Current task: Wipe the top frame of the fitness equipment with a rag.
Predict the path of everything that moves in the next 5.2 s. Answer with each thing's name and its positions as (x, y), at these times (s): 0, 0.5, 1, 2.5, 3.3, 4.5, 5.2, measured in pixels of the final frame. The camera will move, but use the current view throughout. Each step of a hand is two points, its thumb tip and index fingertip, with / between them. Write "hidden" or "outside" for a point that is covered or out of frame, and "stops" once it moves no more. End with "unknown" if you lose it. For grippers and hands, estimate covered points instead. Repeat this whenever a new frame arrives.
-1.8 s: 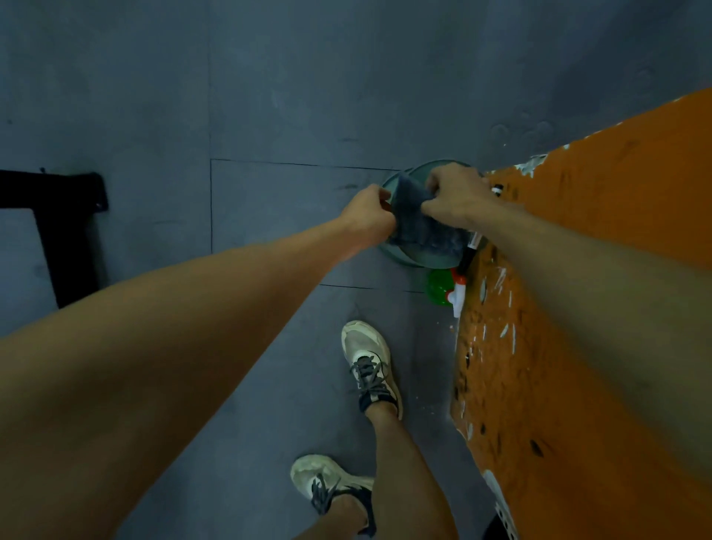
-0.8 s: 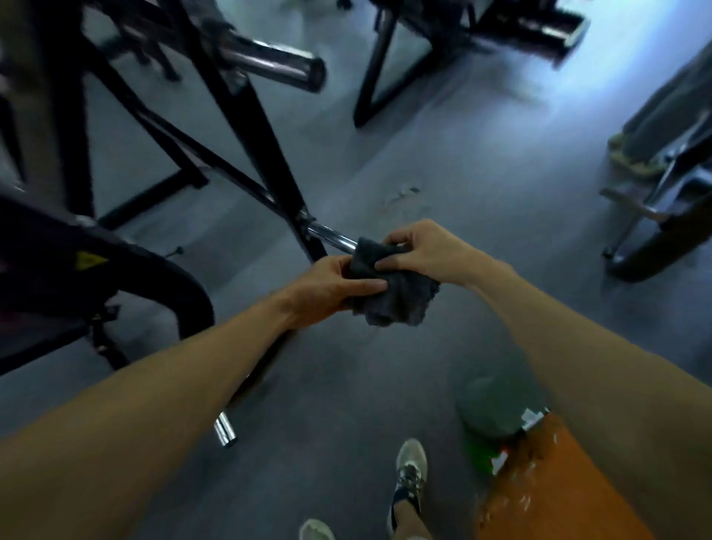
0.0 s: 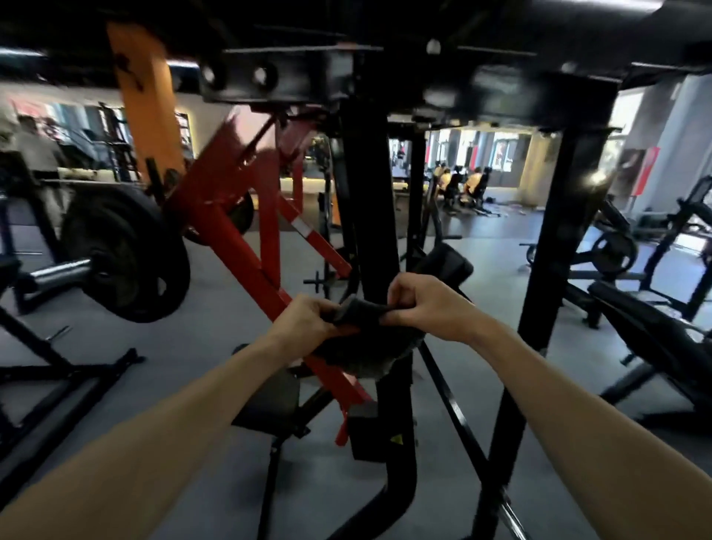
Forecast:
dark grey rag: (367, 338) (316, 205) (223, 126) (231, 83) (225, 52) (275, 50) (318, 50)
left hand: (356, 330)/(361, 324) (293, 185)/(278, 178) (201, 119)/(212, 86) (158, 94)/(173, 60) (230, 119)/(214, 55) (252, 113)/(239, 55) (277, 117)/(271, 55)
right hand: (383, 323)/(391, 310) (355, 184)/(330, 180) (238, 122)/(230, 84) (240, 91)/(232, 70) (224, 67)/(228, 34) (285, 89)/(270, 38) (328, 90)/(319, 28)

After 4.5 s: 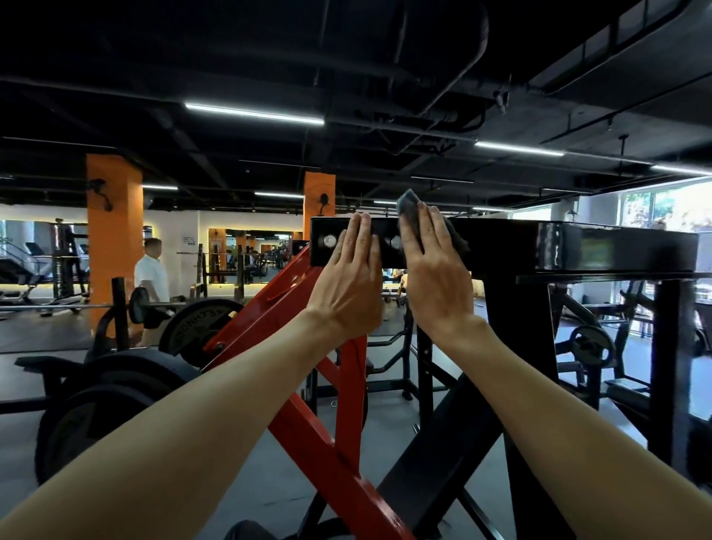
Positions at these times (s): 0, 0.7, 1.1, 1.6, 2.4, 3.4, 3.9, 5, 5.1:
dark grey rag: (419, 223) (478, 225) (480, 245) (481, 243) (606, 246) (633, 245) (675, 244) (689, 257) (691, 254)
left hand: (381, 282)/(372, 225) (427, 291)/(415, 228) (439, 300)/(448, 229) (443, 296)/(463, 242) (589, 284)/(551, 218) (590, 302)/(558, 218) (629, 302)/(618, 230) (685, 300)/(675, 243) (675, 302)/(666, 243)
right hand: (427, 259)/(415, 212) (485, 262)/(484, 207) (514, 258)/(473, 250) (499, 261)/(467, 244) (647, 271)/(607, 240) (635, 270)/(619, 230) (673, 269)/(666, 231) (690, 295)/(671, 255) (695, 291)/(675, 251)

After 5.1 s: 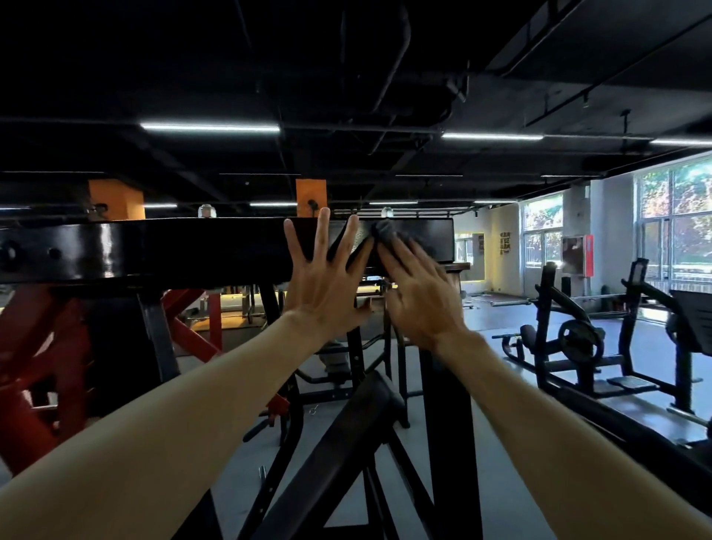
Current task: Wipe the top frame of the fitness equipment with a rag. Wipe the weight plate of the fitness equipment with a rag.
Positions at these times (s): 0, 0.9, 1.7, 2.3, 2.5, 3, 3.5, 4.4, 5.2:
dark grey rag: (394, 243) (410, 248) (37, 363) outside outside outside outside outside outside
left hand: (383, 301)/(369, 231) (368, 307)/(372, 239) (17, 320)/outside outside outside outside outside outside outside
right hand: (393, 287)/(387, 240) (414, 271)/(420, 231) (6, 291)/outside outside outside outside outside outside outside

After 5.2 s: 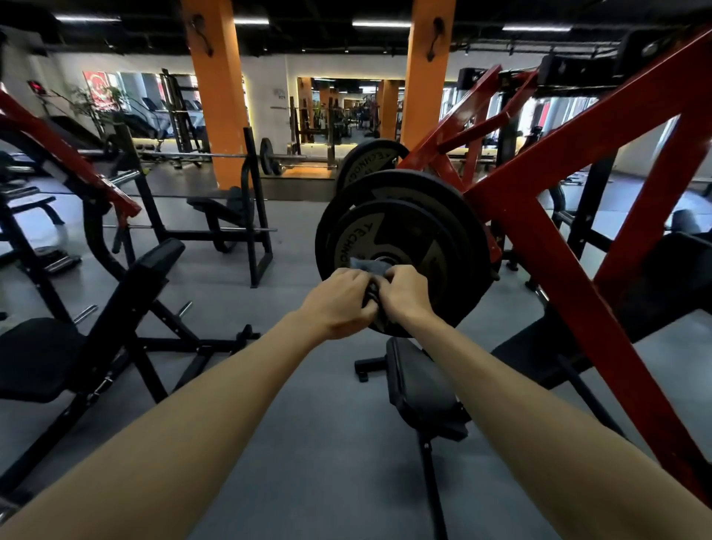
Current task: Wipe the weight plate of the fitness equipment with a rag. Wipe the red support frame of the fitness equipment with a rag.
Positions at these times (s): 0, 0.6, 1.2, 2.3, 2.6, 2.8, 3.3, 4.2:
dark grey rag: (373, 278) (375, 291) (376, 291) (377, 278) (375, 312) (423, 306) (550, 236) (630, 105)
left hand: (373, 299)/(364, 296) (363, 285)/(354, 294) (374, 285)/(364, 284) (370, 280)/(377, 273) (377, 249)/(358, 284) (411, 247)/(402, 250) (504, 196)/(500, 161) (527, 223)/(526, 137)
right hand: (377, 274)/(379, 287) (374, 282)/(369, 290) (375, 276)/(371, 282) (382, 264)/(386, 260) (385, 297)/(377, 290) (432, 303)/(423, 295) (542, 224)/(529, 220) (605, 131)/(642, 97)

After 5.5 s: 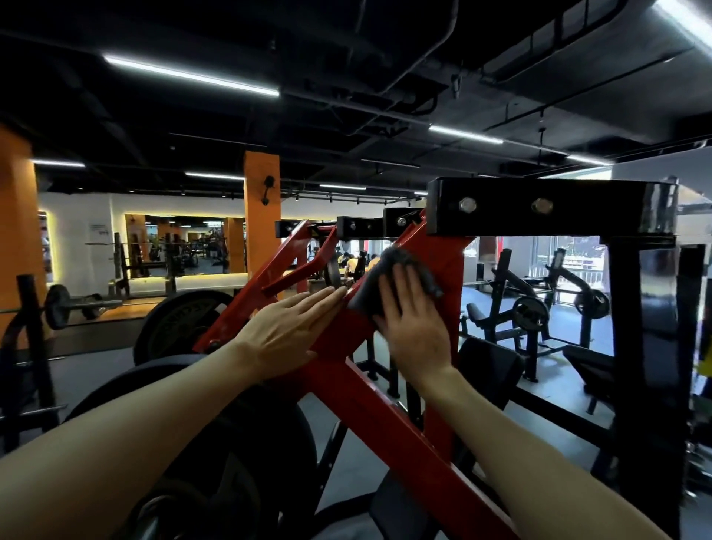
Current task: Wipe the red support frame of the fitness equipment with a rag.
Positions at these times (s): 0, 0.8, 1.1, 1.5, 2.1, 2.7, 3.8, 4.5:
dark grey rag: (392, 281) (356, 399) (328, 370) (376, 437) (368, 411) (422, 496) (426, 446) (445, 299)
left hand: (326, 349)/(342, 290) (294, 419)/(257, 376) (324, 403)/(302, 322) (334, 416)/(350, 351) (331, 409)/(346, 346) (383, 441)/(386, 378) (401, 368)/(409, 324) (402, 328)/(398, 279)
right hand: (379, 312)/(389, 274) (375, 415)/(348, 393) (329, 399)/(316, 366) (389, 475)/(375, 429) (362, 450)/(368, 405) (427, 527)/(421, 477) (428, 488)/(433, 433) (430, 329)/(450, 298)

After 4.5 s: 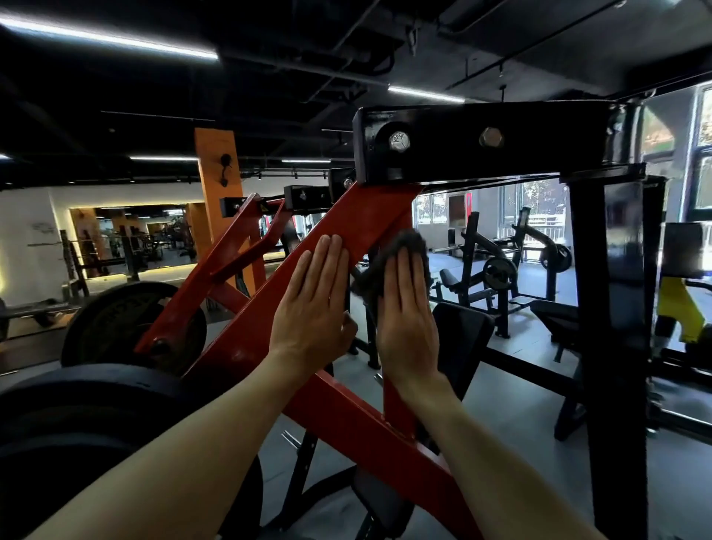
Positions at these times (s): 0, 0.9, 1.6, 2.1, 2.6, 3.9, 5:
dark grey rag: (395, 265) (395, 242) (406, 416) (394, 488) (384, 460) outside (522, 533)
left hand: (349, 303)/(336, 247) (334, 305)/(334, 249) (361, 409)/(359, 355) (348, 438)/(344, 385) (340, 459)/(349, 410) (429, 504)/(473, 496) (435, 510)/(475, 499)
right hand: (381, 301)/(400, 263) (381, 270)/(406, 233) (410, 456)/(407, 412) (403, 510)/(398, 465) (369, 476)/(382, 441) (516, 535)/outside (511, 531)/(530, 527)

